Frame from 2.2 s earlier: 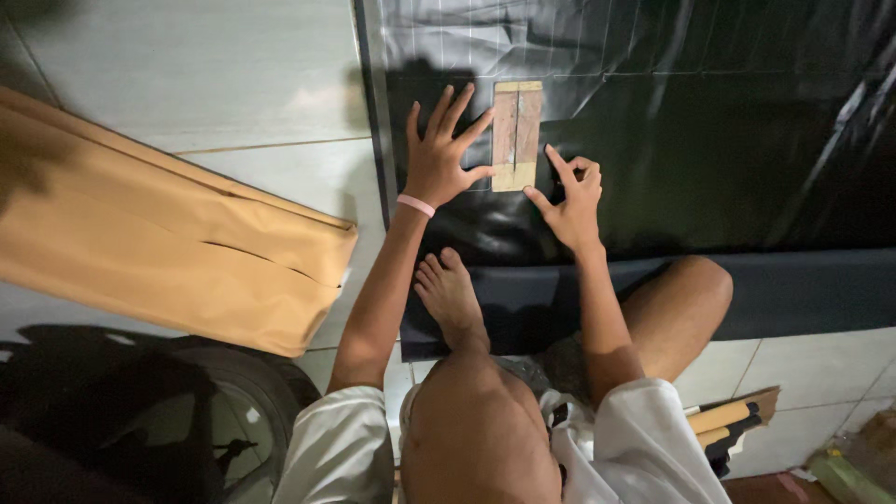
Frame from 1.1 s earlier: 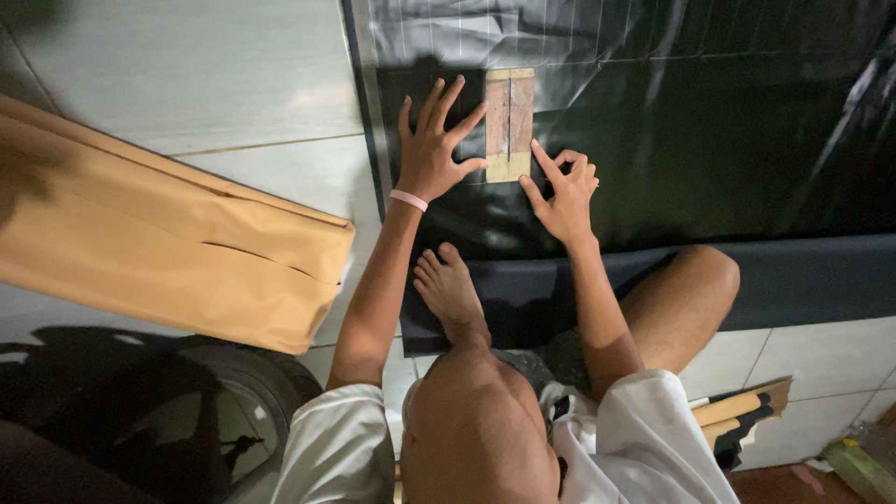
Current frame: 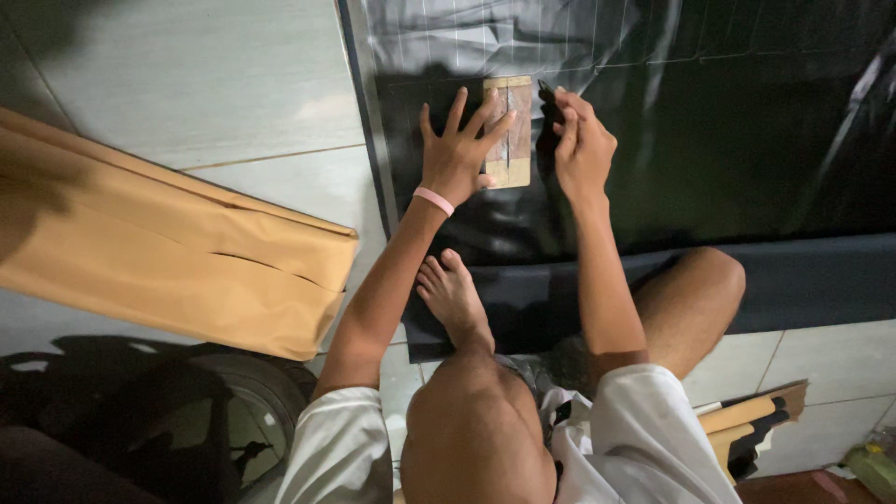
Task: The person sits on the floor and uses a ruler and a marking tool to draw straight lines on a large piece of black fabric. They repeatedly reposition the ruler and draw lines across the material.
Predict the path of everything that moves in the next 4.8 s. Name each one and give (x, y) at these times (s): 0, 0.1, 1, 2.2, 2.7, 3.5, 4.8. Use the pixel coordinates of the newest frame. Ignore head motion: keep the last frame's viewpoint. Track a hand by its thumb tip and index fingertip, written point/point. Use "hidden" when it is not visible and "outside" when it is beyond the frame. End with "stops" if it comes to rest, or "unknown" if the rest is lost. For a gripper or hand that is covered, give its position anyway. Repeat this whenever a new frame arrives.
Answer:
rectangular cardboard ruler template with slit: (507, 132) (508, 132) (511, 129) (556, 132) stops
left hand: (494, 185)/(516, 111) (494, 185)/(515, 113) (495, 184)/(514, 98) (537, 174)/(542, 106) (537, 178)/(541, 109) (535, 180)/(539, 108) (538, 183)/(571, 110)
right hand: (569, 101)/(560, 86) (562, 98)/(554, 83) (566, 157)/(556, 148) (555, 191)/(576, 148) (552, 191)/(574, 152) (550, 192)/(572, 153) (594, 167)/(591, 144)

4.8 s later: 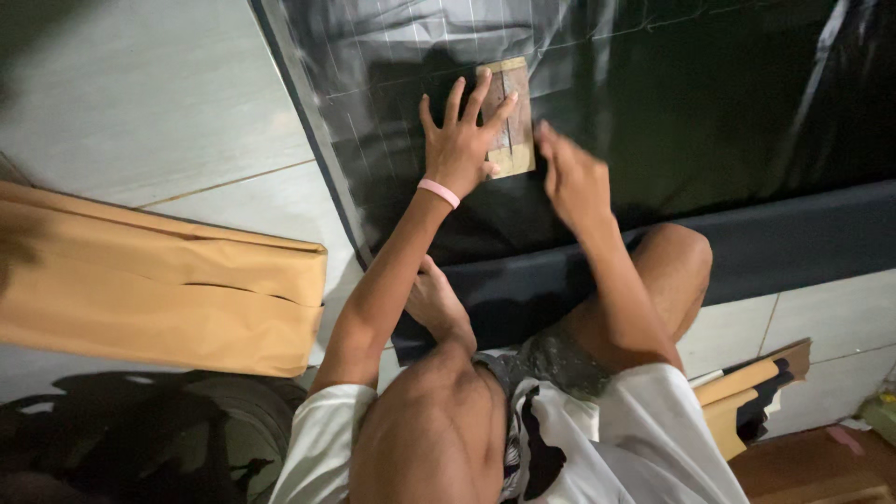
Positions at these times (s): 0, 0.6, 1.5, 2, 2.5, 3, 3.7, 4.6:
rectangular cardboard ruler template with slit: (507, 118) (506, 115) (594, 107) (593, 103) (563, 111) (593, 127) (573, 101) (570, 103)
left hand: (500, 171)/(519, 93) (495, 168)/(514, 84) (582, 158)/(583, 75) (518, 107)/(511, 88) (439, 152)/(442, 137) (540, 182)/(542, 137) (546, 147)/(548, 85) (542, 149)/(543, 84)
right hand: (549, 149)/(542, 126) (573, 167)/(562, 160) outside (672, 185)/(691, 135) (537, 145)/(585, 74) (564, 189)/(608, 129) (575, 160)/(590, 110) (572, 164)/(583, 121)

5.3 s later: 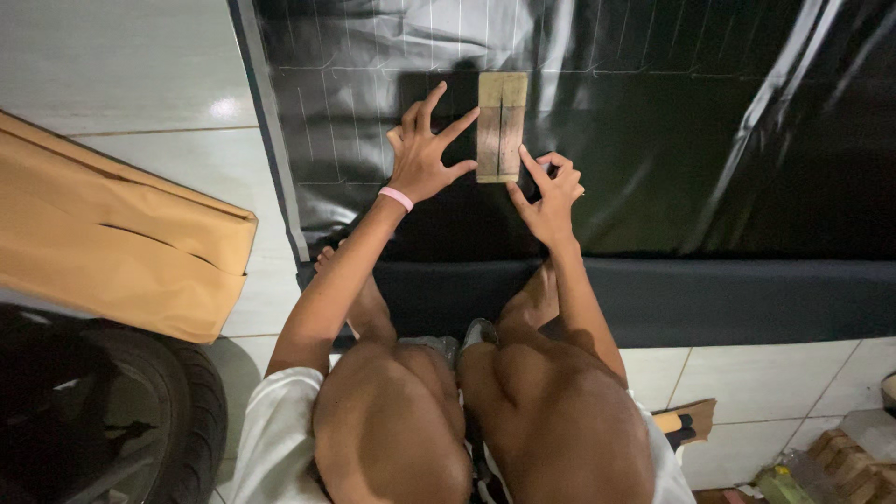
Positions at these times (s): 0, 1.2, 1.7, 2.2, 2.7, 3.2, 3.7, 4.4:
rectangular cardboard ruler template with slit: (500, 127) (503, 126) (501, 124) (496, 122) (495, 122) (549, 129) (552, 126) (550, 119)
thin marking pen: hidden (585, 128) (534, 91) hidden hidden hidden hidden hidden
left hand: (477, 170)/(481, 112) (478, 169)/(484, 118) (477, 167)/(509, 111) (473, 168)/(506, 112) (478, 165)/(486, 85) (520, 173)/(525, 94) (391, 151)/(399, 120) (514, 161)/(519, 108)
right hand: (508, 189)/(522, 151) (600, 135)/(594, 129) (551, 111)/(543, 91) (509, 199)/(496, 187) (513, 152)/(503, 141) (573, 154)/(585, 136) (543, 193)/(572, 137) (541, 179)/(565, 133)

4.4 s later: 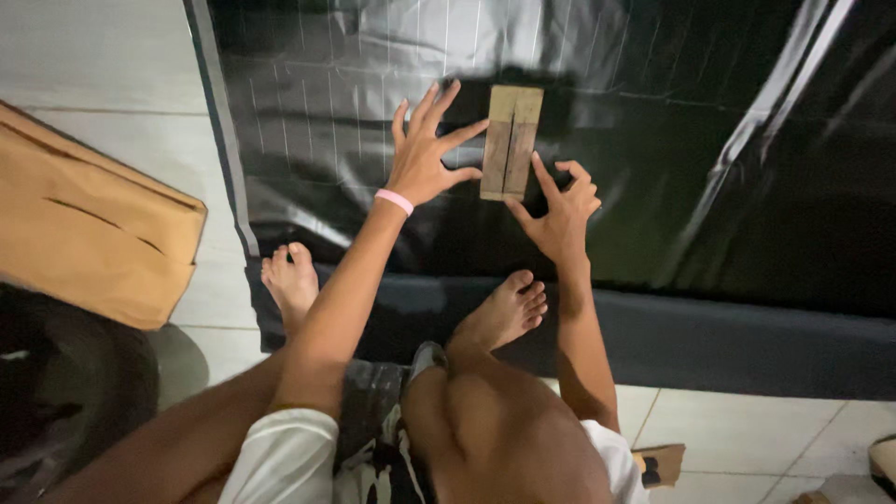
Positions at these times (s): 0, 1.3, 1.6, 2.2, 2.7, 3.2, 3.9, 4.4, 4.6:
rectangular cardboard ruler template with slit: (511, 143) (515, 145) (516, 144) (520, 140) (522, 140) (521, 138) (572, 150) stops
left hand: (480, 181)/(487, 128) (484, 196)/(491, 134) (483, 190)/(523, 140) (490, 188)/(527, 136) (494, 188)/(529, 133) (495, 187)/(514, 103) (545, 197)/(564, 110) (545, 190)/(563, 120) (541, 190)/(560, 120)
right hand: (509, 202)/(535, 157) (515, 208)/(539, 162) (631, 146)/(613, 144) (574, 164)/(565, 155) (554, 226)/(541, 205) (570, 187)/(561, 178) (578, 189)/(614, 156) (556, 201)/(593, 155) (555, 200)/(591, 154)

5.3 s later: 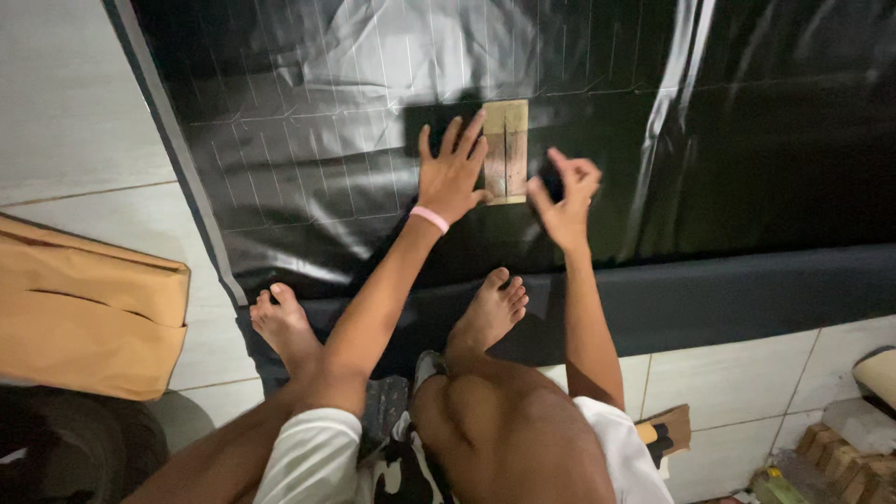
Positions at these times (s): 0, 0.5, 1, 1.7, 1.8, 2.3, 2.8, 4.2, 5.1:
rectangular cardboard ruler template with slit: (505, 151) (505, 151) (505, 153) (505, 154) (505, 154) (550, 152) stops
thin marking pen: hidden (539, 111) (525, 152) (508, 203) hidden hidden hidden hidden (590, 201)
left hand: (490, 199)/(486, 140) (490, 195)/(517, 135) (491, 200)/(517, 137) (492, 201)/(493, 122) (499, 199)/(493, 122) (535, 193)/(535, 123) (534, 196)/(539, 127) (535, 178)/(570, 139) (536, 195)/(562, 141)
right hand: (533, 170)/(551, 142) (555, 113)/(548, 97) (522, 228)/(509, 213) (524, 216)/(520, 209) (551, 197)/(546, 195) (543, 205)/(571, 154) (541, 203)/(567, 156) (621, 121)/(606, 112) (608, 210)/(598, 202)

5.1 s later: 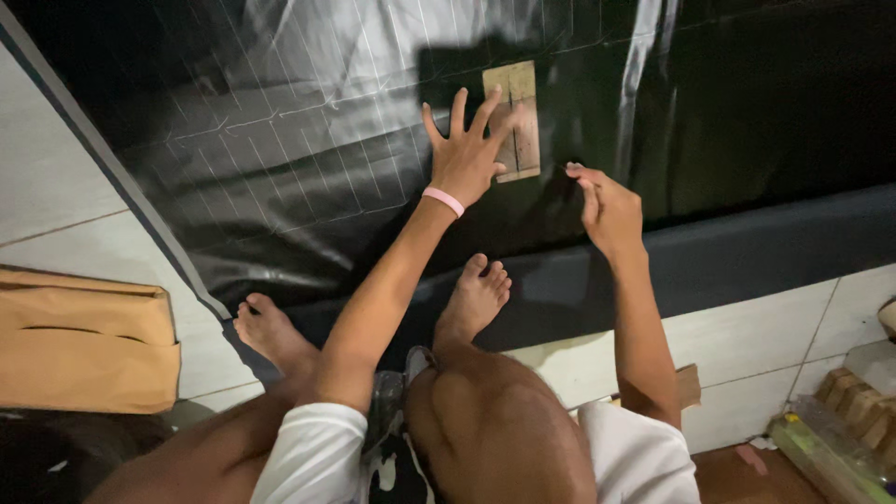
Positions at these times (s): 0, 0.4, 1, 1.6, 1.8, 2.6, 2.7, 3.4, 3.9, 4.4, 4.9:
rectangular cardboard ruler template with slit: (512, 122) (517, 118) (576, 101) (576, 104) (575, 103) (579, 101) (579, 102) (576, 106) (577, 110) (634, 127) (634, 127)
thin marking pen: (564, 169) hidden hidden hidden hidden (612, 54) (606, 48) hidden hidden (661, 363) hidden
left hand: (505, 168)/(525, 105) (505, 167)/(497, 88) (550, 152)/(543, 79) (548, 154)/(545, 86) (547, 154)/(546, 86) (547, 165)/(571, 78) (546, 165)/(571, 79) (544, 163)/(570, 83) (545, 163)/(552, 69) (602, 176)/(617, 94) (582, 171)/(575, 119)
right hand: (584, 177)/(573, 169) (538, 192)/(528, 192) (572, 172)/(592, 116) (569, 172)/(586, 119) (569, 168)/(587, 117) (635, 67)/(622, 49) (631, 62)/(619, 43) (611, 172)/(596, 165) (587, 174)/(577, 158) (683, 387)/(667, 375) (694, 295)/(725, 293)

